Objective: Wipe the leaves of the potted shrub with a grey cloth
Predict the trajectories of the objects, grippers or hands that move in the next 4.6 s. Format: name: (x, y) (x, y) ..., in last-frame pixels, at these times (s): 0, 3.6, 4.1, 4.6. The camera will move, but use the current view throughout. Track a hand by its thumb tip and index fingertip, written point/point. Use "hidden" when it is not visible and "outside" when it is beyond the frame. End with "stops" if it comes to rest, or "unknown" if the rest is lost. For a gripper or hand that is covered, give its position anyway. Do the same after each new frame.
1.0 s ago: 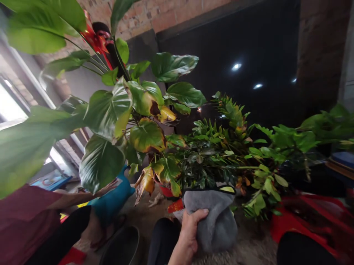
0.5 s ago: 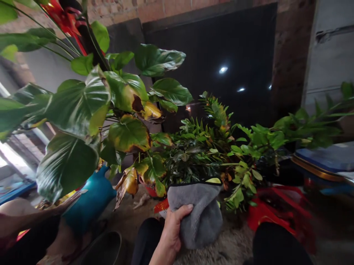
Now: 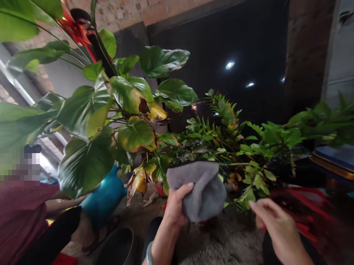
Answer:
grey cloth with yellow underside: (199, 190) (207, 198) (208, 224) (205, 218)
left hand: (194, 185)/(189, 181) (206, 197)/(196, 192) (200, 217)/(194, 208) (193, 207)/(191, 201)

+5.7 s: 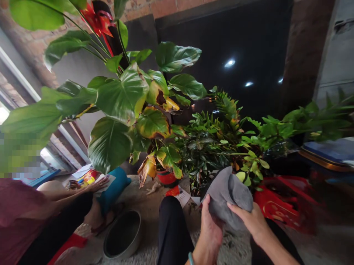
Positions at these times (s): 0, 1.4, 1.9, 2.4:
grey cloth with yellow underside: (228, 197) (232, 199) (240, 198) (230, 202)
left hand: (207, 193)/(216, 194) (228, 205)/(224, 205) (222, 199)/(216, 198) (187, 176)/(187, 175)
right hand: (227, 202)/(229, 199) (233, 204)/(233, 197) (238, 199)/(237, 193) (228, 194)/(227, 194)

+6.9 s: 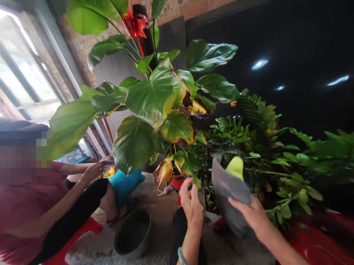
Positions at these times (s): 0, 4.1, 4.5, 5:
grey cloth with yellow underside: (231, 193) (271, 181) (270, 179) (269, 176)
left hand: (195, 187)/(195, 182) (223, 195)/(221, 197) stops
right hand: (233, 198)/(232, 197) (267, 185)/(269, 182) unknown

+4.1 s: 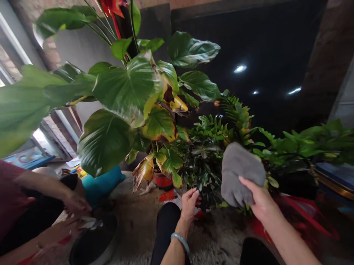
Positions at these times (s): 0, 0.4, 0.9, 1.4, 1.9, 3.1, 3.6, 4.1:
grey cloth with yellow underside: (241, 174) (240, 172) (239, 170) (239, 171) (227, 191) (213, 175) (210, 167) (207, 169)

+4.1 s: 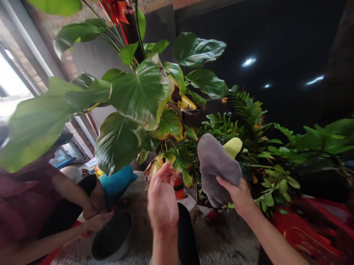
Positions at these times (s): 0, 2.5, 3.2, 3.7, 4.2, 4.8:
grey cloth with yellow underside: (218, 168) (204, 184) (228, 166) (256, 155) (267, 156) (250, 160)
right hand: (216, 180)/(217, 177) (207, 187)/(207, 181) (226, 174)/(227, 171) (251, 166)/(255, 161) (260, 165)/(262, 160) (248, 167)/(250, 163)

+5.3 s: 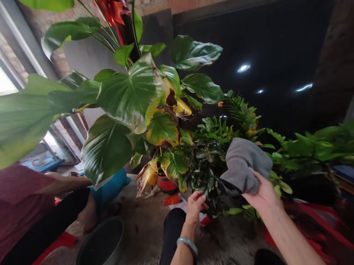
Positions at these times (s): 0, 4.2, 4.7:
grey cloth with yellow underside: (246, 166) (208, 191) (215, 194)
right hand: (243, 175)/(245, 169) (211, 193)/(212, 189) (220, 194)/(220, 189)

